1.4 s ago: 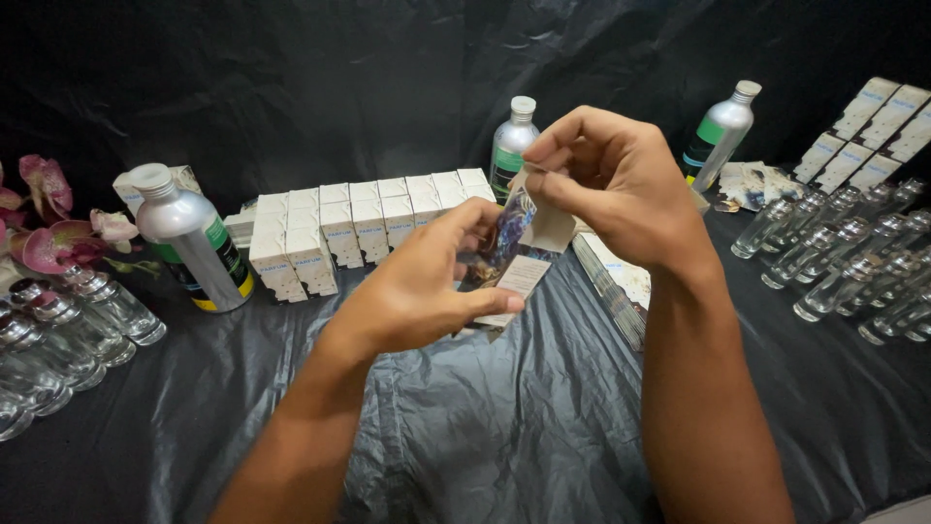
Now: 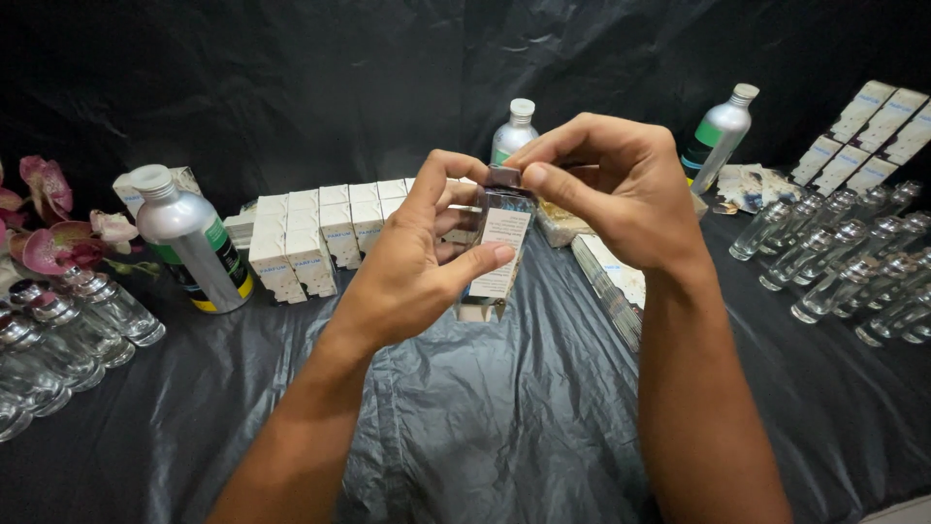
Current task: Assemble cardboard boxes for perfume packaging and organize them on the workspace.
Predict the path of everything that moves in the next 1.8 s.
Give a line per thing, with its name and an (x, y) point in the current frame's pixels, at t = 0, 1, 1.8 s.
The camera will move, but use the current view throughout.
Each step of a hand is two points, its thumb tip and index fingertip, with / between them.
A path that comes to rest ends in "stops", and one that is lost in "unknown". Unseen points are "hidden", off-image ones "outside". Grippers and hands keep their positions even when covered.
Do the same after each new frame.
small printed cardboard perfume box: (495, 245) (487, 226) (581, 240)
left hand: (512, 250)/(493, 190) (483, 231)/(434, 161) (602, 272)/(580, 218)
right hand: (522, 173)/(519, 164) (518, 241)/(524, 159) (622, 146)/(628, 143)

